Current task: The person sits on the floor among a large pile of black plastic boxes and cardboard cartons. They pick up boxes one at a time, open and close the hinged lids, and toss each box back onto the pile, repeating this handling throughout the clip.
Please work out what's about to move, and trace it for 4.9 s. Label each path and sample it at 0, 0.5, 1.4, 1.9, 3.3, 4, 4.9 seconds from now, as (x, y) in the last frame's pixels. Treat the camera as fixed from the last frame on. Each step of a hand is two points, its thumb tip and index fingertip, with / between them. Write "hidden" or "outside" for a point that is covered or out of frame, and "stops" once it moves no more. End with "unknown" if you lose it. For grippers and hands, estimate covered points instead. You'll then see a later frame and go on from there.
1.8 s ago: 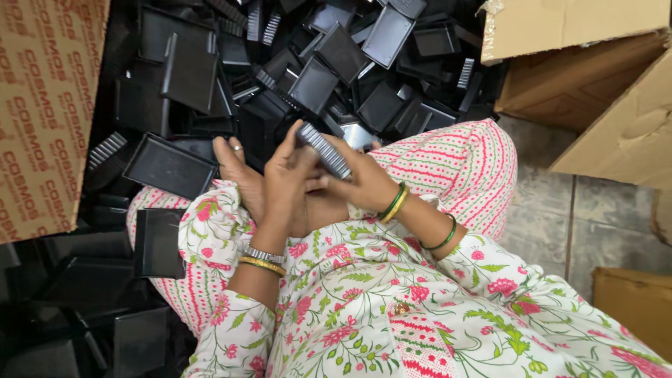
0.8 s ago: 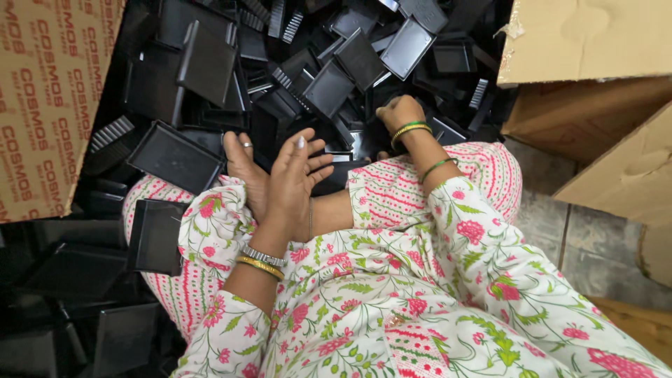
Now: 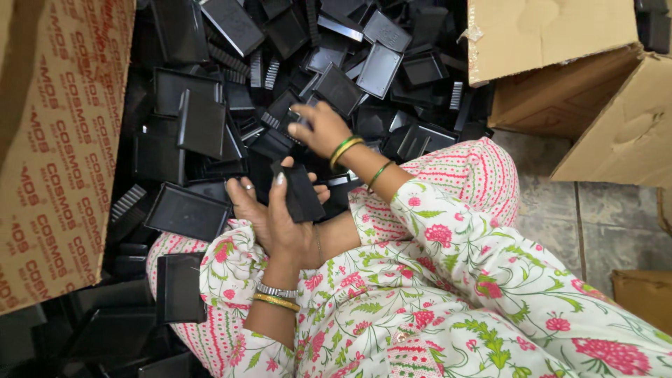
black plastic box base: (300, 192) (308, 183) (310, 184) (315, 180) (391, 154) hidden hidden
black plastic lid: (308, 113) (332, 153) (382, 102) (385, 126) hidden hidden hidden
black ribbed plastic lid: (281, 108) (281, 108) (281, 108) (293, 120) hidden hidden hidden
black plastic box: hidden hidden hidden hidden hidden (339, 147) (349, 136)
left hand: (262, 175)/(290, 158) (281, 178)/(268, 168) (279, 178)/(289, 156) (294, 176)/(292, 157) (325, 183)/(329, 168) (296, 182)/(303, 167) (310, 178)/(324, 170)
right hand: (290, 129)/(293, 109) (353, 142)/(351, 131) (359, 128)/(384, 88) (312, 145)/(318, 133) (409, 184)/(403, 162) (341, 154)/(342, 148) (352, 162)/(356, 120)

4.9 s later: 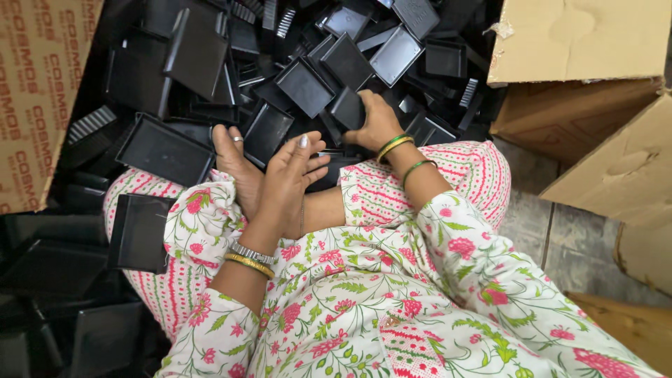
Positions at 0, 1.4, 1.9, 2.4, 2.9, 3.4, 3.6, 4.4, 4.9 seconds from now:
black plastic box: (349, 108) (336, 148) hidden hidden hidden hidden hidden hidden hidden
black plastic box base: hidden hidden hidden (327, 127) (305, 148) (312, 147) (316, 151) hidden hidden
black ribbed plastic lid: hidden hidden hidden hidden (316, 116) (342, 149) (335, 144) hidden hidden
black plastic box base: (266, 132) (266, 132) (266, 132) (266, 132) (266, 132) (266, 132) (266, 132) (266, 132) (281, 114)
left hand: (302, 141)/(318, 137) (321, 156)/(315, 130) (248, 133)/(290, 123) (309, 141)/(314, 135) (277, 134)/(288, 115) (309, 145)/(299, 116) (322, 155)/(304, 116) (330, 151)/(338, 141) (289, 143)/(292, 137)
right hand: (347, 136)/(360, 92) (340, 178)/(337, 148) (523, 45)/(499, 50) (336, 151)/(348, 150) (310, 124)/(315, 112) (359, 143)/(347, 122) (347, 166)/(338, 135) (599, 20)/outside (312, 129)/(312, 117)

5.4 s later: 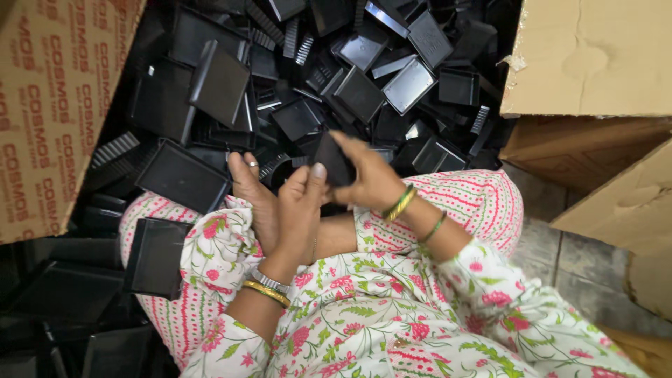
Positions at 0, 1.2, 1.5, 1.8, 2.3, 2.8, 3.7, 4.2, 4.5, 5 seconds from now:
black plastic box base: (332, 161) (312, 167) (322, 181) (332, 182) (351, 200) hidden hidden hidden hidden hidden
black plastic box base: hidden hidden hidden hidden hidden hidden (295, 169) (314, 174) (311, 172) (335, 180)
black ribbed plastic lid: hidden hidden hidden hidden hidden hidden (327, 92) (355, 189) (332, 190) (340, 176)
left hand: (318, 166)/(326, 173) (313, 169)/(308, 165) (327, 181)/(319, 158) (339, 183)/(316, 141) (329, 176)/(333, 164) (257, 158)/(315, 153) (281, 165)/(305, 159) (289, 167)/(307, 154) (297, 164)/(297, 138) (338, 180)/(322, 143)
right hand: (336, 184)/(341, 127) (331, 197)/(353, 139) (343, 187)/(348, 148) (349, 184)/(340, 153) (364, 200)/(356, 194) (465, 99)/(466, 100) (324, 111)/(323, 92) (364, 167)/(355, 143) (342, 204)/(346, 164) (346, 197)/(339, 156)

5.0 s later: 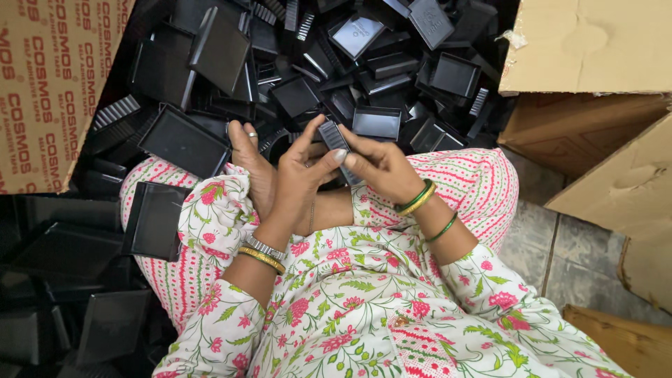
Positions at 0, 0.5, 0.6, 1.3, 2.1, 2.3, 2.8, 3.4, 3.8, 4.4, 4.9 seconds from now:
black plastic box base: (335, 153) (433, 114) (608, 48) hidden hidden hidden hidden hidden hidden hidden hidden
black plastic box base: (376, 124) (376, 124) (376, 124) (332, 137) (316, 153) (328, 156) (335, 156) (564, 35) hidden hidden hidden
black ribbed plastic lid: hidden hidden hidden hidden (365, 129) (348, 148) (339, 151) hidden hidden hidden hidden
black plastic box base: hidden hidden hidden hidden hidden hidden (372, 141) (372, 141) (351, 110) (313, 156) (307, 150)
left hand: (338, 153)/(323, 118) (307, 144)/(314, 128) (276, 135)/(300, 121) (300, 140)/(299, 125) (291, 133)/(304, 120) (312, 141)/(316, 126) (330, 148)/(321, 123) (281, 135)/(296, 126) (265, 133)/(298, 124) (299, 140)/(310, 141) (277, 134)/(289, 119)
right hand: (346, 169)/(340, 129) (458, 118)/(453, 118) (572, 72)/(556, 66) (350, 145)/(354, 140) (373, 116)/(367, 95) (351, 141)/(352, 121) (340, 161)/(333, 132) (546, 74)/(533, 83) (354, 106)/(355, 99) (324, 128)/(327, 136) (337, 109)/(344, 101)

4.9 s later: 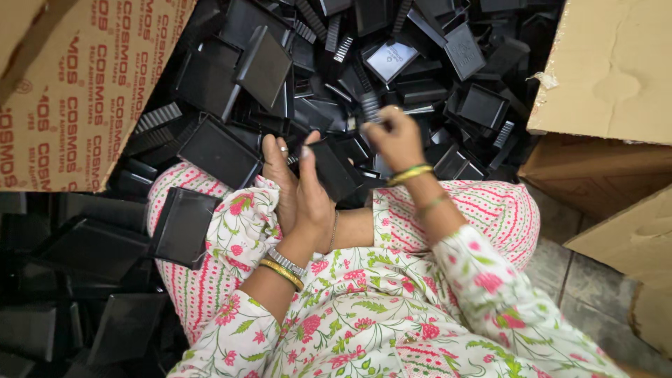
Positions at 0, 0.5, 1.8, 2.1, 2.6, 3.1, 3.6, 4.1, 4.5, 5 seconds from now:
black plastic box base: (333, 169) (347, 170) hidden hidden hidden hidden hidden hidden hidden hidden
black ribbed plastic lid: (372, 110) (359, 161) hidden hidden hidden hidden hidden hidden hidden hidden
black plastic box base: hidden hidden hidden hidden hidden (341, 116) (372, 91) (324, 163) (359, 168) (374, 176)
left hand: (304, 151)/(316, 136) (347, 166)/(333, 134) (306, 155)/(301, 137) (312, 157)/(299, 141) (338, 164)/(327, 153) (334, 161)/(331, 146) (325, 157)/(326, 146) (313, 159)/(304, 134) (363, 179)/(344, 135) (349, 167)/(352, 159)
right hand: (363, 129)/(370, 122) (374, 176)/(370, 154) (420, 135)/(421, 129) (362, 156)/(365, 153) (345, 177)/(348, 125) (359, 136)/(340, 98) (370, 123)/(381, 79) (380, 180)/(358, 147) (377, 165)/(363, 151) (390, 189)/(383, 176)

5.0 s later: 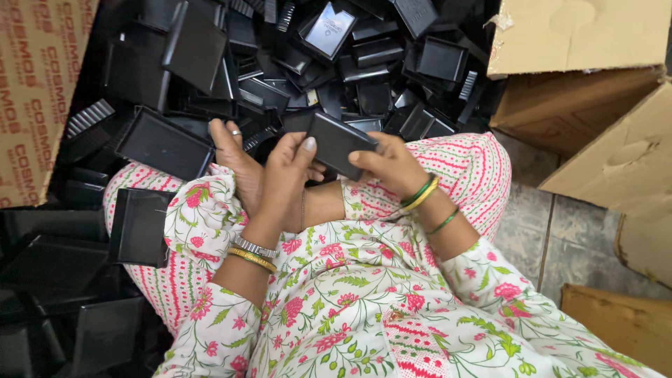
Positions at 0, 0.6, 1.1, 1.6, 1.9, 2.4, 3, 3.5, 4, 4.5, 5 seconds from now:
black plastic box base: hidden hidden (357, 102) (304, 148) (305, 146) (312, 144) (322, 140) (457, 42) hidden hidden hidden
black ribbed plastic lid: hidden hidden hidden hidden (273, 1) (352, 65) (328, 133) hidden hidden hidden hidden
black plastic box base: hidden hidden hidden hidden hidden hidden (354, 68) (354, 68) (354, 65) (352, 58) (288, 137)
left hand: (314, 140)/(318, 133) (271, 133)/(283, 124) (299, 138)/(286, 122) (264, 125)/(256, 121) (262, 126)/(284, 115) (259, 124)/(293, 114) (326, 144)/(307, 111) (293, 131)/(309, 123) (296, 129)/(308, 121) (306, 136)/(312, 125) (266, 130)/(299, 131)
right hand: (358, 156)/(350, 145) (403, 81)/(408, 75) (353, 102)/(357, 105) (282, 32)/(290, 34) (280, 18)/outside (353, 86)/(353, 44) (334, 160)/(330, 123) (474, 68)/(461, 69) (359, 78)/(376, 48) (361, 76)/(371, 62) (327, 90)/(337, 75)

